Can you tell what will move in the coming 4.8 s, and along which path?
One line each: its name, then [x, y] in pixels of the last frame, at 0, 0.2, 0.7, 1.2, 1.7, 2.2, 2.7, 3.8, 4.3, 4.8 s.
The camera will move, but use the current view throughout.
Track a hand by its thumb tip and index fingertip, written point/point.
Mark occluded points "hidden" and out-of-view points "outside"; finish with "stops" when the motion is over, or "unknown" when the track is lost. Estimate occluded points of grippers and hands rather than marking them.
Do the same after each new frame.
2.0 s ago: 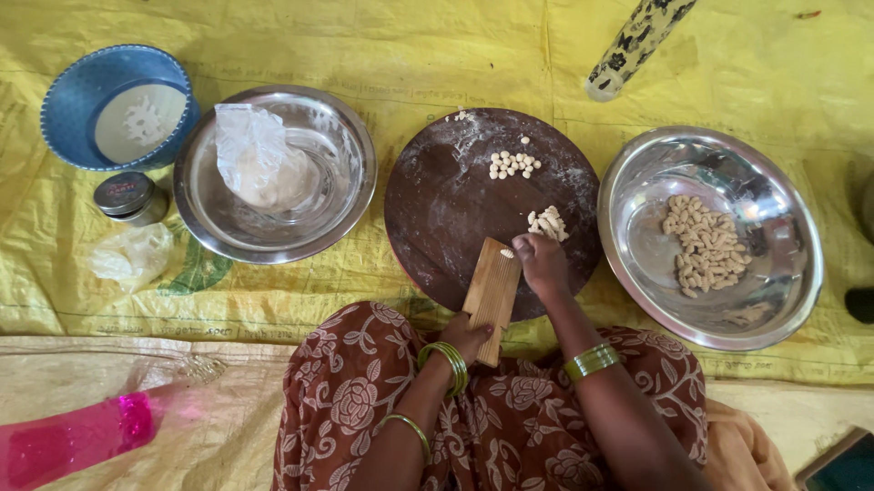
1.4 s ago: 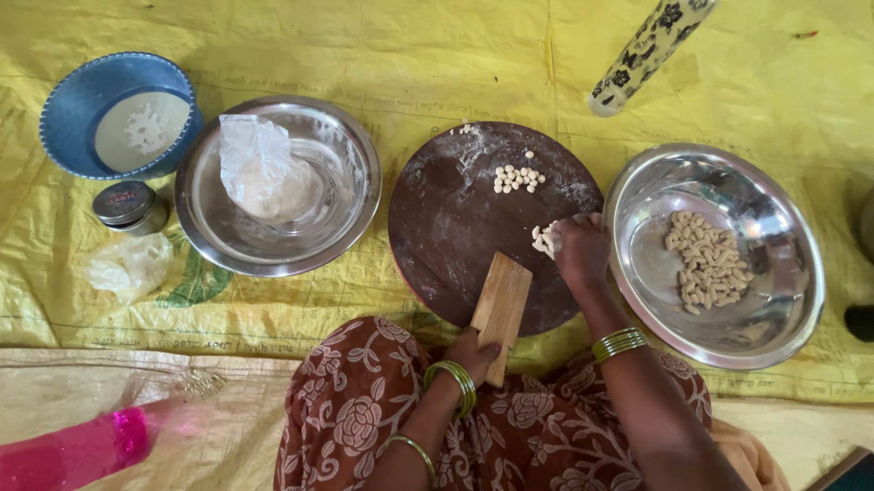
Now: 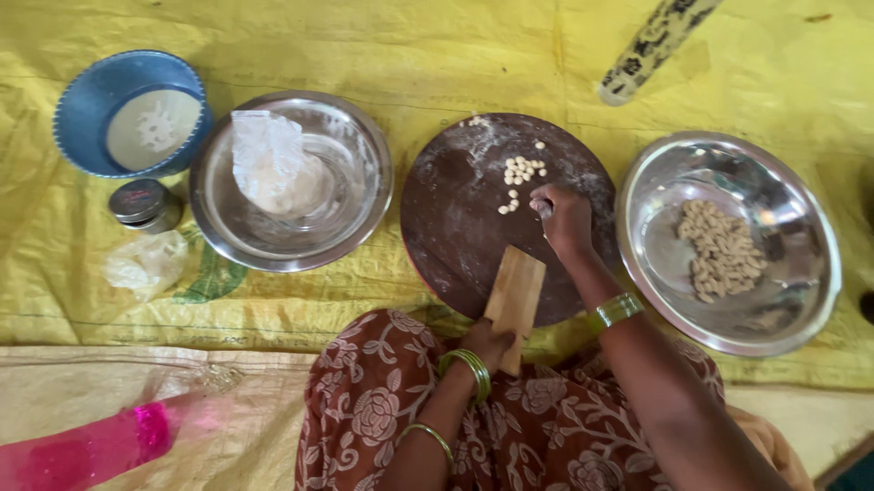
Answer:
small dough piece: hidden hidden hidden [523, 280] [526, 265] [553, 233] hidden hidden hidden hidden
small dough piece: [512, 194] [512, 194] [512, 194] [512, 194] [512, 194] [512, 194] [512, 194] [523, 287] [519, 282] [526, 259]
right hand: [536, 205]/[535, 197] [539, 259]/[541, 251] [518, 290]/[523, 285] [520, 279]/[533, 267] [524, 253]/[531, 250] [552, 235]/[556, 226] [541, 206]/[543, 199] [524, 287]/[528, 282] [516, 282]/[522, 279] [535, 254]/[540, 250]

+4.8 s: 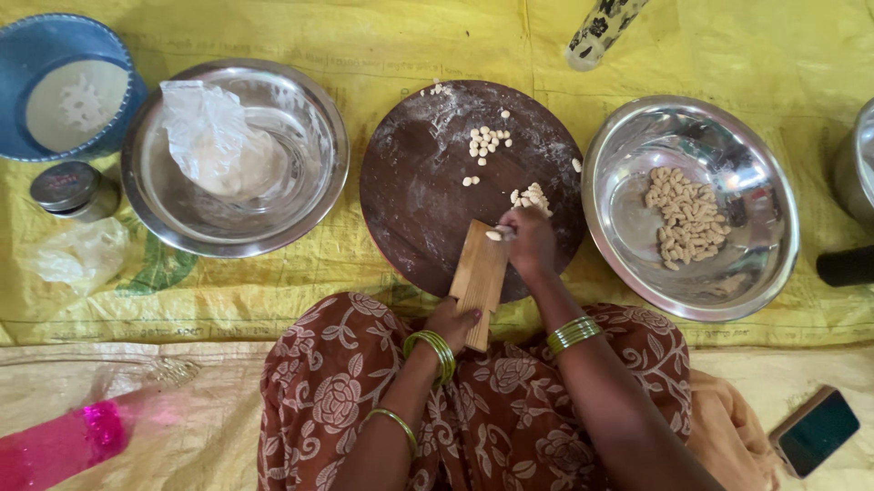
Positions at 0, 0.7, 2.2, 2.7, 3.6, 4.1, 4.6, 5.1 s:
small dough piece: [475, 180] [475, 180] [496, 259] [487, 264] [492, 240] hidden hidden hidden
small dough piece: [466, 181] [466, 181] [466, 181] [466, 181] [466, 181] [466, 181] [477, 201] [490, 259]
right hand: [503, 229]/[507, 225] [537, 196]/[550, 182] [495, 259]/[494, 254] [483, 265]/[490, 262] [494, 233]/[497, 229] [531, 195]/[524, 196] [477, 200]/[473, 195] [489, 257]/[496, 244]

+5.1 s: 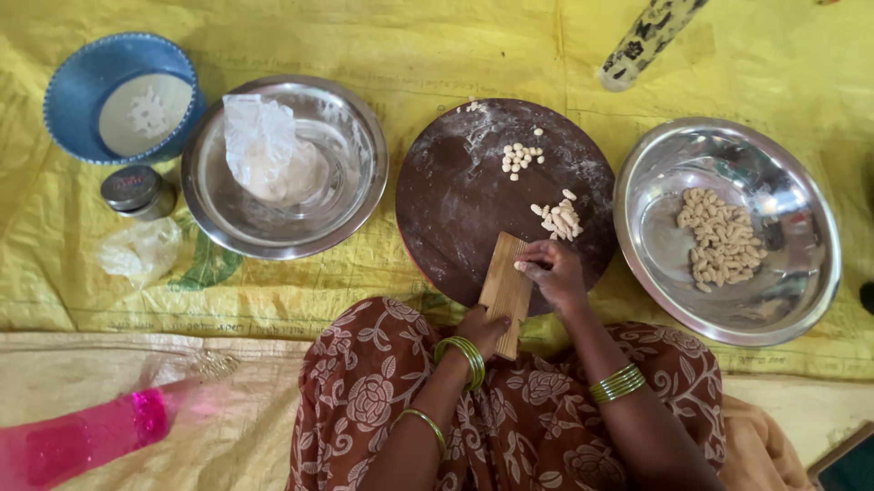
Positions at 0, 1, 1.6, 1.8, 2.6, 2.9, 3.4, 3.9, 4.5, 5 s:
small dough piece: [520, 266] [519, 254] [524, 247] hidden hidden hidden hidden hidden hidden hidden
small dough piece: [513, 177] [513, 177] [513, 177] [513, 177] [515, 198] [528, 260] [518, 277] [524, 266] [526, 258] [529, 252]
right hand: [519, 265]/[526, 252] [521, 253]/[533, 221] [522, 244]/[523, 236] [554, 214]/[558, 209] [514, 194]/[516, 190] [529, 260]/[528, 255] [517, 278]/[519, 274] [522, 266]/[527, 263] [525, 256]/[534, 254] [530, 241]/[537, 238]

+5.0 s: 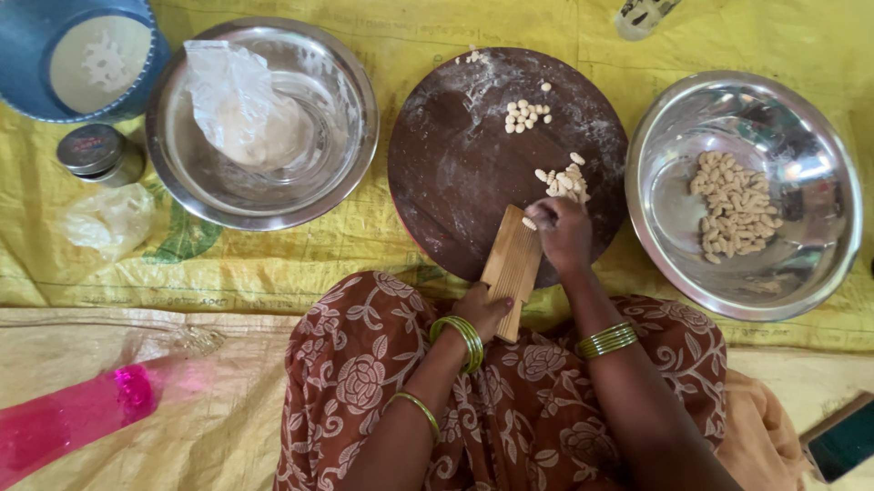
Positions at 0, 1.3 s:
ridged wooden paddle: [512, 269] [502, 254]
left hand: [510, 300]/[495, 301] [499, 304]/[477, 274]
right hand: [530, 212]/[537, 208] [534, 244]/[528, 241]

